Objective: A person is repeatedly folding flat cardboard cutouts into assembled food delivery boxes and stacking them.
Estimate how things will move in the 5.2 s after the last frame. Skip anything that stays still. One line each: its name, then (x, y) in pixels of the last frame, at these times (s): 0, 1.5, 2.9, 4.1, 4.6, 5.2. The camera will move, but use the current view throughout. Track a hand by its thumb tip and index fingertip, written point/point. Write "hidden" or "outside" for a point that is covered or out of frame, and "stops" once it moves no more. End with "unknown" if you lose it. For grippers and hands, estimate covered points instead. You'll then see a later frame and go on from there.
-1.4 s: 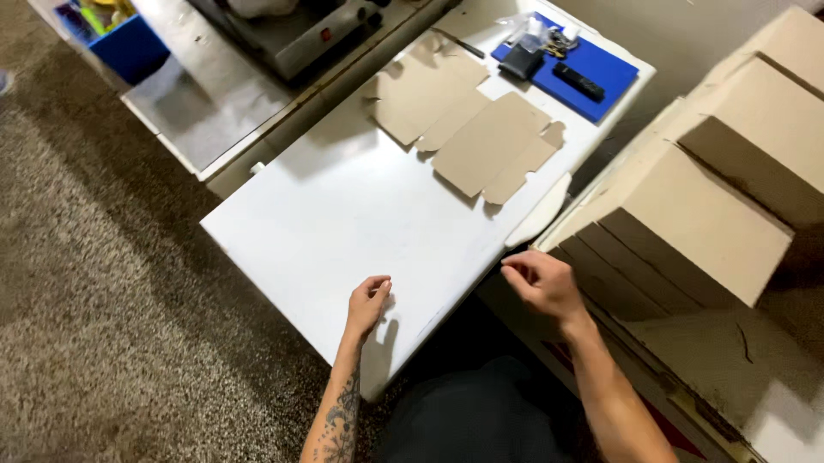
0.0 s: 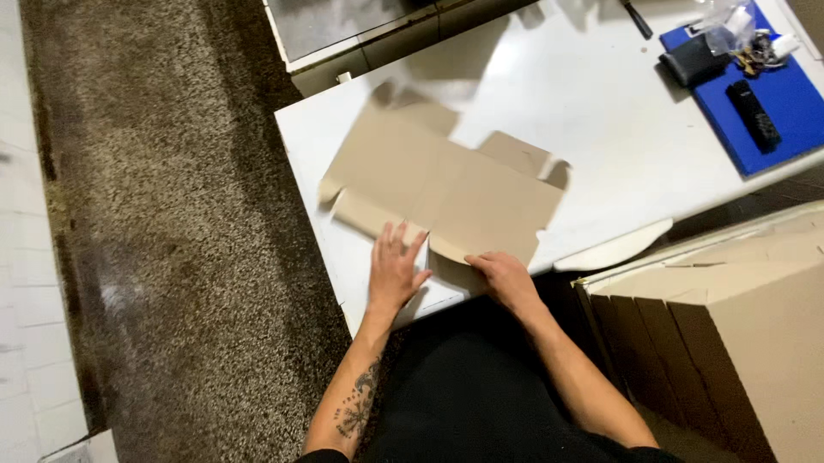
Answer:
brown cardboard food box (folded from a flat cutout): (444, 190) (409, 222) (419, 227) (411, 228) (411, 225) (411, 215)
left hand: (426, 266)/(418, 230) (459, 281)/(459, 274) (490, 199)/(499, 201) (479, 217)/(489, 203) (478, 209)/(483, 198) (488, 208)/(489, 208)
right hand: (480, 271)/(467, 257) (505, 275)/(510, 275) (542, 221)/(539, 215) (530, 231)/(528, 229) (520, 227)/(518, 228) (509, 232)/(511, 233)

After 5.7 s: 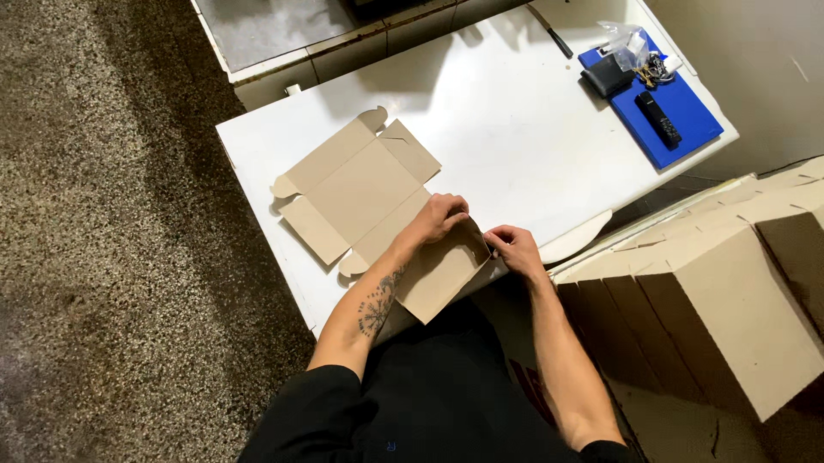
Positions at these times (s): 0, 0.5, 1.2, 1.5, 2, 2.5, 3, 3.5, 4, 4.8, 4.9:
brown cardboard food box (folded from a flat cutout): (390, 221) (391, 222) (392, 224) (393, 221) (394, 219) (413, 203) (421, 205) (443, 198) stops
left hand: (469, 215)/(468, 212) (470, 210)/(475, 199) (479, 223)/(470, 201) (479, 225)/(472, 201) (469, 223)/(468, 186) (342, 252)/(351, 228) (360, 247)/(366, 239) (400, 247)/(402, 240) (414, 248)/(419, 241) (428, 255)/(438, 240) (426, 257)/(438, 240)
right hand: (484, 236)/(483, 236) (496, 240)/(495, 239) (486, 232)/(486, 235) (491, 239)/(488, 236) (485, 250)/(494, 233) (523, 206)/(528, 199) (473, 269)/(457, 256) (470, 263)/(466, 252) (463, 243)/(463, 241) stops

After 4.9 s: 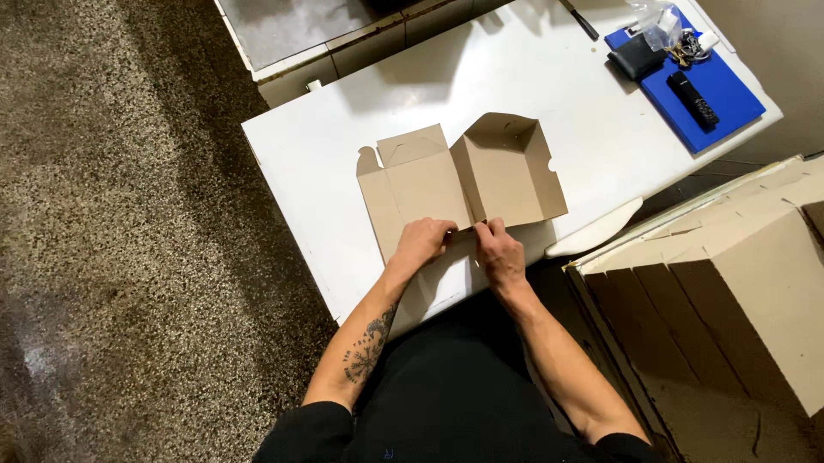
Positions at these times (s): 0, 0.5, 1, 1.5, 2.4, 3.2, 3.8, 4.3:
brown cardboard food box (folded from a flat cutout): (463, 184) (464, 183) (464, 180) (460, 178) (471, 153) (466, 184) (459, 182) (455, 184)
left hand: (444, 247)/(455, 231) (382, 268)/(403, 242) (414, 255)/(414, 252) (432, 254)/(427, 257) (400, 210)/(407, 206) (466, 272)/(473, 244) (474, 226)/(492, 224) (477, 233)/(492, 234)
right hand: (483, 234)/(478, 232) (483, 245)/(476, 229) (456, 243)/(447, 239) (455, 245)/(452, 240) (458, 262)/(453, 232) (526, 263)/(520, 260) (523, 260)/(524, 255) (532, 249)/(533, 249)

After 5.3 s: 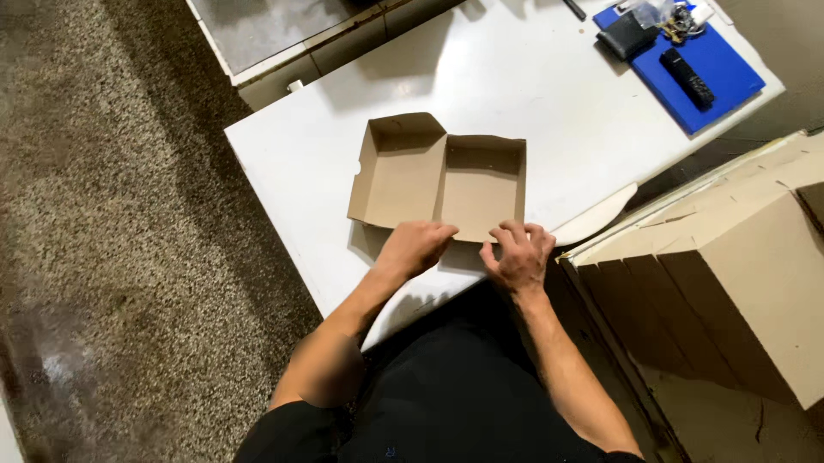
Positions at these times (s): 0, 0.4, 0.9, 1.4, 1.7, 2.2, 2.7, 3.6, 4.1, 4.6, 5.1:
brown cardboard food box (folded from a flat cutout): (440, 183) (443, 180) (441, 183) (436, 173) (443, 177) (458, 198) (455, 208) (467, 209) (463, 217) (461, 221) (511, 197)
left hand: (452, 237)/(456, 232) (419, 241)/(424, 218) (383, 231)/(349, 214) (384, 185)/(360, 187) (384, 200)/(370, 154) (388, 219)/(396, 176) (389, 218)/(403, 203) (416, 188)/(406, 185) (419, 212)/(403, 203) (415, 219)/(405, 219) (442, 199)/(438, 174)
right hand: (491, 242)/(496, 235) (475, 237)/(477, 236) (495, 236)/(497, 226) (485, 246)/(510, 221) (504, 212)/(514, 201) (517, 175)/(515, 152) (522, 236)/(516, 195) (524, 179)/(525, 187) (514, 213)/(527, 210) (511, 220)/(515, 221) (569, 265)/(600, 219)

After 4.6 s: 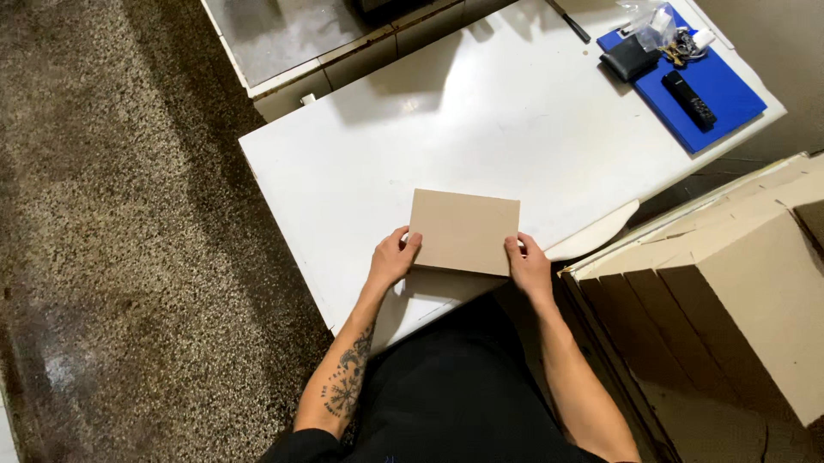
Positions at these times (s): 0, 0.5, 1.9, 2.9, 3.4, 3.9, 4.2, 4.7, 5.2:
brown cardboard food box (folded from a flat cutout): (463, 233) (512, 210) outside outside outside stops
left hand: (418, 229)/(409, 230) (445, 210)/(442, 187) outside/(801, 237) outside outside (535, 280)/(530, 279) (511, 347)/(508, 343) (514, 337)/(515, 330) (558, 274)/(563, 270)
right hand: (512, 232)/(516, 234) (567, 277)/(598, 233) outside outside outside (704, 437)/(707, 408) (684, 413)/(678, 394) (678, 409)/(672, 399) (655, 389)/(659, 387)

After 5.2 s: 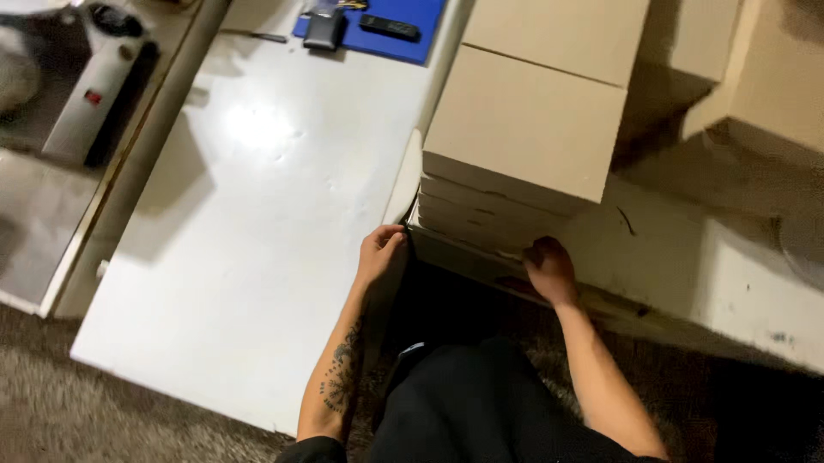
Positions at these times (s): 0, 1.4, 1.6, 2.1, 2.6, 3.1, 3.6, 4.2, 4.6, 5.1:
brown cardboard food box (folded from a flat cutout): (525, 126) (525, 126) (525, 126) (525, 126) (525, 126) (532, 137) (478, 151) (518, 143) (523, 139) (482, 154)
stack of brown cardboard boxes: (500, 210) (500, 210) (500, 210) (500, 210) (500, 210) (507, 213) (467, 224) (490, 228) (501, 219) (478, 237)
left hand: (400, 237)/(403, 229) (599, 279)/(605, 277) (649, 238)/(651, 235) (560, 263)/(559, 258) (399, 212)/(394, 202) (422, 181)/(428, 178) (381, 191)/(390, 197) (421, 181)/(419, 192) (414, 180)/(416, 191) (385, 193)/(393, 138)
right hand: (522, 258)/(527, 252) (637, 282)/(630, 272) (710, 285)/(705, 277) (678, 267)/(671, 262) (580, 227)/(558, 233) (552, 225)/(533, 225) (511, 237)/(504, 224) (539, 238)/(536, 230) (568, 231)/(556, 228) (550, 264)/(603, 204)

